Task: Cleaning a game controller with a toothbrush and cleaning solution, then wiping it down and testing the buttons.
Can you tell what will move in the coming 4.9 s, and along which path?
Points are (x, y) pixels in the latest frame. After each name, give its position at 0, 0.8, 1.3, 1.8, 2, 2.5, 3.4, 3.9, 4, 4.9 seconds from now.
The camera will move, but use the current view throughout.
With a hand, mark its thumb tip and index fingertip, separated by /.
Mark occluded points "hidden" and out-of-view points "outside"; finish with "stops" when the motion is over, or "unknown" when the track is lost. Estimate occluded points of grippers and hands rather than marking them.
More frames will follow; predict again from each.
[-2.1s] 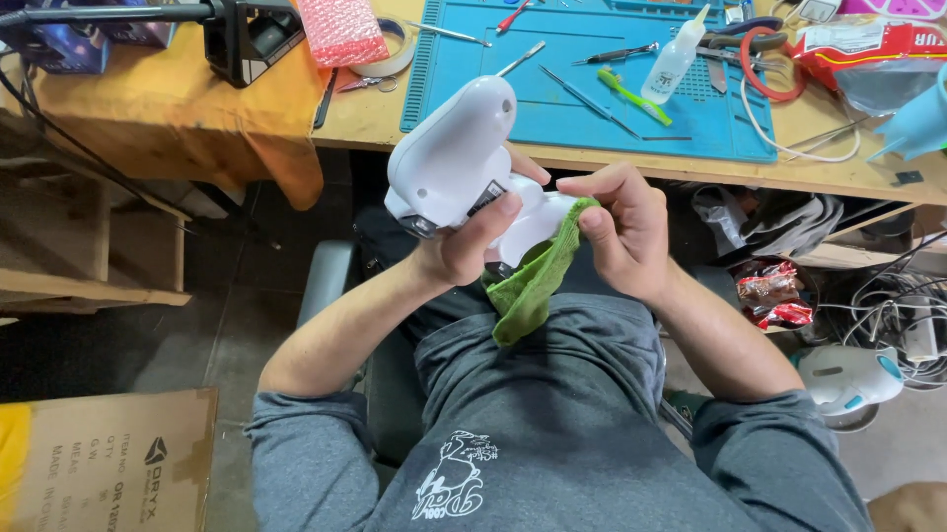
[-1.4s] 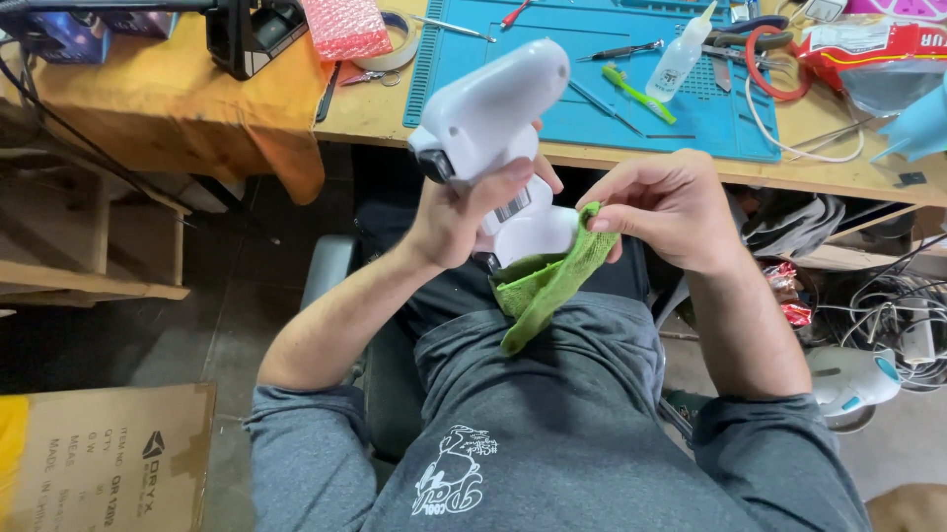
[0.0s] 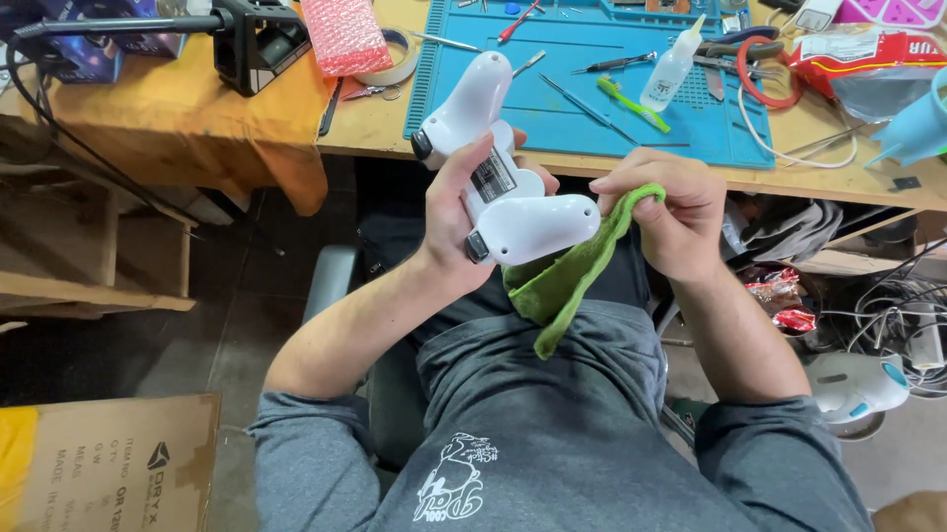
white game controller: (497, 170) (546, 203) (548, 196) (542, 196) (547, 196) (546, 196) (545, 203) (535, 211) stops
green microfiber cloth: (574, 275) (548, 306) (543, 301) (547, 298) (548, 298) (549, 299) (556, 298) (582, 246) (586, 241) (574, 279)
left hand: (483, 141)/(520, 139) (565, 185)/(575, 189) (559, 175)/(567, 194) (554, 187)/(552, 219) (565, 193)/(554, 228) (563, 189)/(563, 220) (559, 188)/(555, 223) (543, 207)/(534, 222) (544, 211)/(535, 220) (572, 185)/(555, 194)
right hand: (641, 196)/(597, 189) (547, 264)/(565, 200) (532, 263)/(570, 235) (544, 258)/(558, 237) (535, 261)/(561, 240) (536, 264)/(554, 233) (547, 250)/(553, 236) (592, 222)/(571, 222) (594, 226)/(574, 225) (566, 250)/(595, 261)

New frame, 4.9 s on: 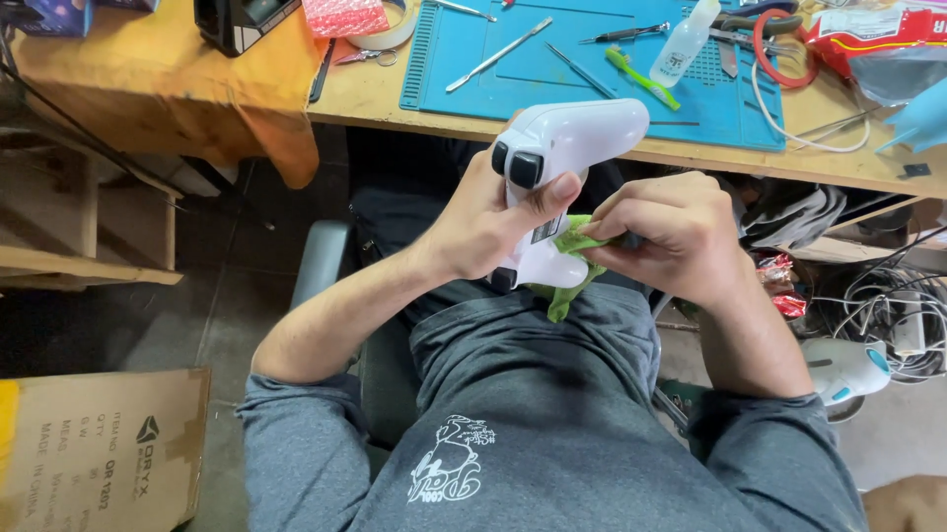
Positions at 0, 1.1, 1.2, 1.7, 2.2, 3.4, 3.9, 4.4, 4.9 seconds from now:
white game controller: (550, 186) (548, 201) (555, 212) (547, 223) (551, 235) (544, 230) (558, 251) (546, 229) (558, 233)
green microfiber cloth: (580, 263) (595, 236) (599, 235) (579, 239) (582, 248) (588, 236) (584, 243) (595, 236) (590, 227)
left hand: (589, 163)/(567, 173) (534, 159)/(582, 179) (553, 159)/(593, 191) (562, 142)/(594, 212) (589, 143)/(617, 218) (569, 122)/(619, 205) (574, 171)/(592, 238) (549, 136)/(606, 203) (562, 167)/(615, 197)
right hand: (573, 233)/(603, 245) (621, 195)/(637, 195) (608, 186)/(634, 185) (590, 186)/(600, 142) (592, 203)/(599, 153) (589, 198)/(593, 138) (569, 216)/(611, 151) (601, 195)/(591, 136) (583, 197)/(604, 130)

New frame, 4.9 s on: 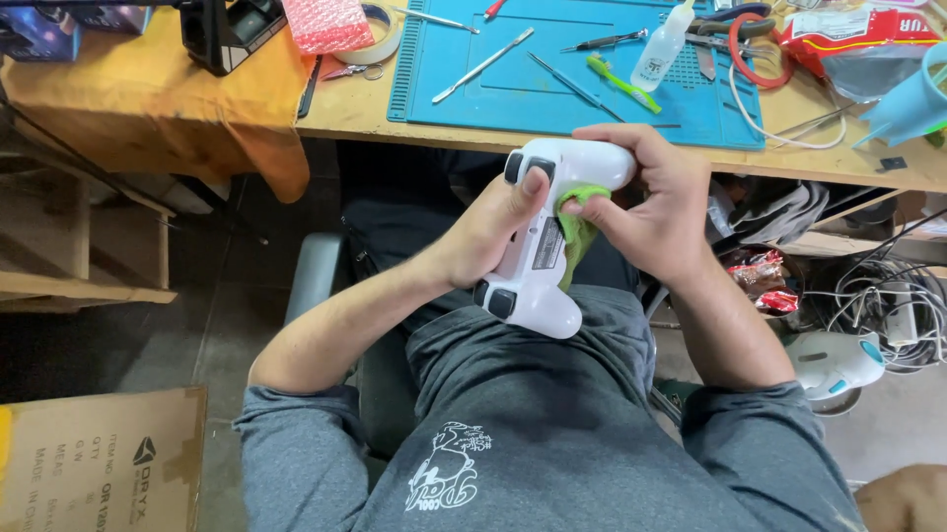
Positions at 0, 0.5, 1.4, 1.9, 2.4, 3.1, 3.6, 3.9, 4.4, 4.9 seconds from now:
white game controller: (545, 236) (537, 233) (538, 229) (518, 211) (520, 173) (560, 186) (560, 199) stops
green microfiber cloth: (577, 229) (597, 232) (597, 220) (583, 223) (600, 177) (627, 240) (590, 253) (583, 275) (591, 266) (565, 270)
left hand: (545, 172)/(599, 200) (523, 169)/(591, 205) (524, 181)/(587, 205) (463, 153)/(568, 192) (455, 159)/(554, 177) (564, 252)/(586, 141) (559, 207)/(583, 156) (564, 198)/(555, 170) (541, 180)/(556, 170) (522, 163)/(544, 157)
right hand: (569, 200)/(586, 135) (628, 179)/(594, 140) (634, 155)/(593, 137) (629, 152)/(624, 109) (654, 153)/(670, 103) (701, 165)/(714, 144) (594, 191)/(584, 137) (551, 246)/(560, 145) (575, 220)/(559, 141) (543, 255)/(548, 137)

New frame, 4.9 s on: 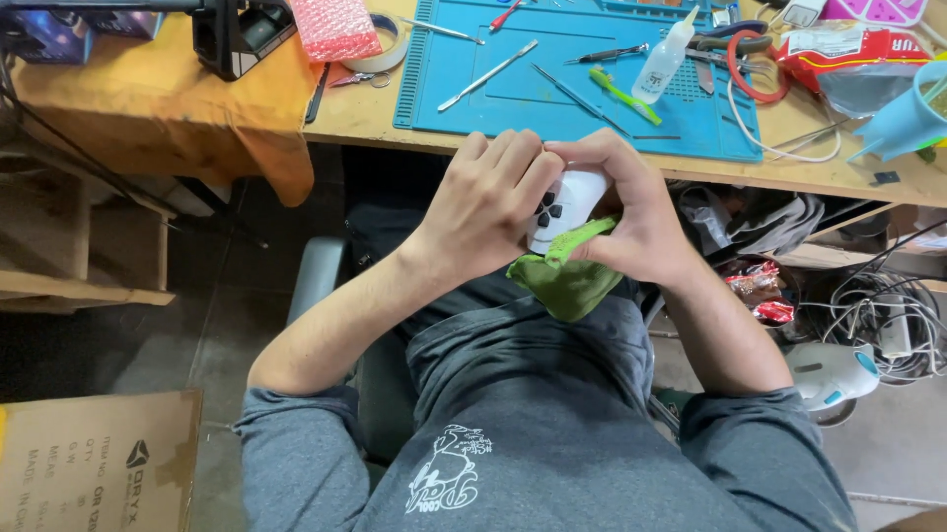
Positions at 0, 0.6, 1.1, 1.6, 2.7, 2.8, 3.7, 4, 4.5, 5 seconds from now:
white game controller: (559, 204) (561, 204) (550, 208) (555, 205) (554, 216) (553, 221) (542, 227) (556, 215) (541, 223) (551, 229)
green microfiber cloth: (570, 276) (576, 278) (578, 268) (569, 275) (610, 249) (609, 251) (607, 266) (596, 260) (600, 240) (598, 261)
left hand: (529, 171)/(551, 166) (529, 173)/(547, 172) (539, 167)/(549, 169) (545, 165)/(553, 166) (555, 246)/(578, 204) (556, 253)/(581, 209) (563, 257)/(578, 234) (558, 233)/(579, 196) (570, 247)/(585, 223) (568, 262)/(587, 230)
right hand: (548, 261)/(554, 147) (560, 265)/(555, 152) (582, 207)/(557, 158) (555, 255)/(558, 154) (630, 194)/(601, 157) (609, 196)/(606, 155) (618, 193)/(595, 154) (644, 157)/(588, 155) (605, 198)/(596, 137) (673, 159)/(600, 155)

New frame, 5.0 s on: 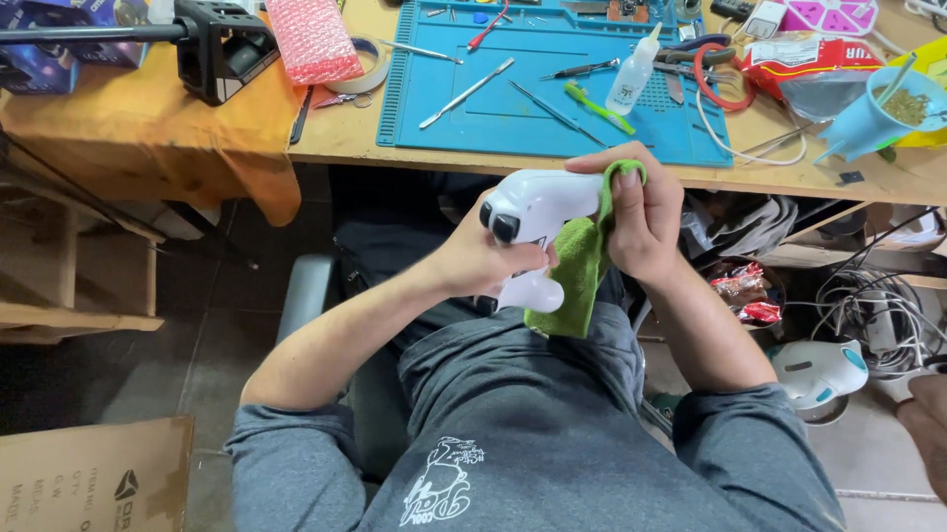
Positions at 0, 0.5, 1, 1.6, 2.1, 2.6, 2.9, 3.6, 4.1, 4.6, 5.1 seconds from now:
white game controller: (530, 236) (526, 245) (530, 248) (494, 217) (466, 225) (454, 244) (460, 262) (513, 238) (508, 230) (509, 217) (512, 213)
green microfiber cloth: (576, 266) (596, 277) (592, 261) (585, 250) (564, 272) (534, 320) (529, 323) (516, 330) (518, 323) (519, 318) (516, 316)
left hand: (547, 268)/(564, 236) (558, 267)/(562, 256) (558, 273)/(558, 258) (506, 227)/(541, 181) (465, 231)/(540, 172) (450, 255)/(525, 209) (455, 273)/(531, 236) (539, 246)/(543, 228) (545, 226)/(554, 191) (547, 220)/(551, 198) (553, 221)/(547, 210)
right hand: (640, 165)/(572, 164) (614, 198)/(572, 155) (633, 202)/(579, 176) (569, 194)/(568, 212) (576, 253)/(572, 245) (569, 296)/(554, 287) (549, 314)/(543, 304) (546, 281)/(566, 256) (537, 277)/(569, 258) (526, 259)/(564, 244) (521, 258)/(557, 241)

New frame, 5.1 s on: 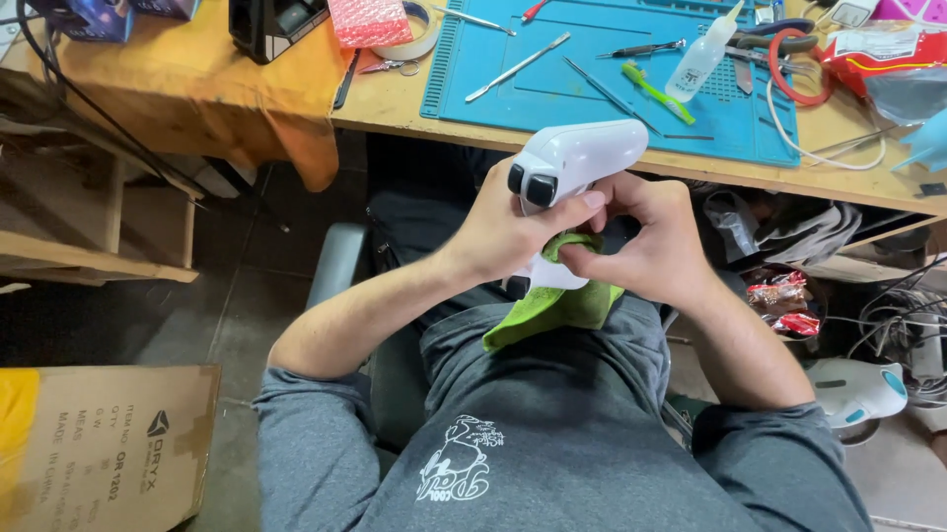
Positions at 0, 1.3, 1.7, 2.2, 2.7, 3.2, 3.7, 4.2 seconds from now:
white game controller: (562, 197) (553, 195) (553, 193) (558, 199) (537, 183) (542, 182) stops
green microfiber cloth: (559, 304) (563, 305) (565, 306) (569, 304) (579, 298) (587, 282) stops
clear squeeze bottle with nozzle: (700, 59) (700, 59) (700, 59) (700, 59) (700, 59) (700, 59) (700, 59) (743, 40)
left hand: (606, 209)/(600, 197) (594, 196)/(601, 176) (593, 183)/(604, 165) (588, 174)/(597, 202) (539, 140)/(568, 136) (549, 139)/(573, 153) (542, 131)/(584, 154) (549, 141)/(591, 157)
right hand: (564, 245)/(604, 231) (569, 239)/(598, 223) (568, 238)/(598, 219) (562, 244)/(603, 230) (608, 231)/(604, 221) (594, 229)/(595, 206) (682, 71)/(775, 19) (698, 59)/(757, 46)

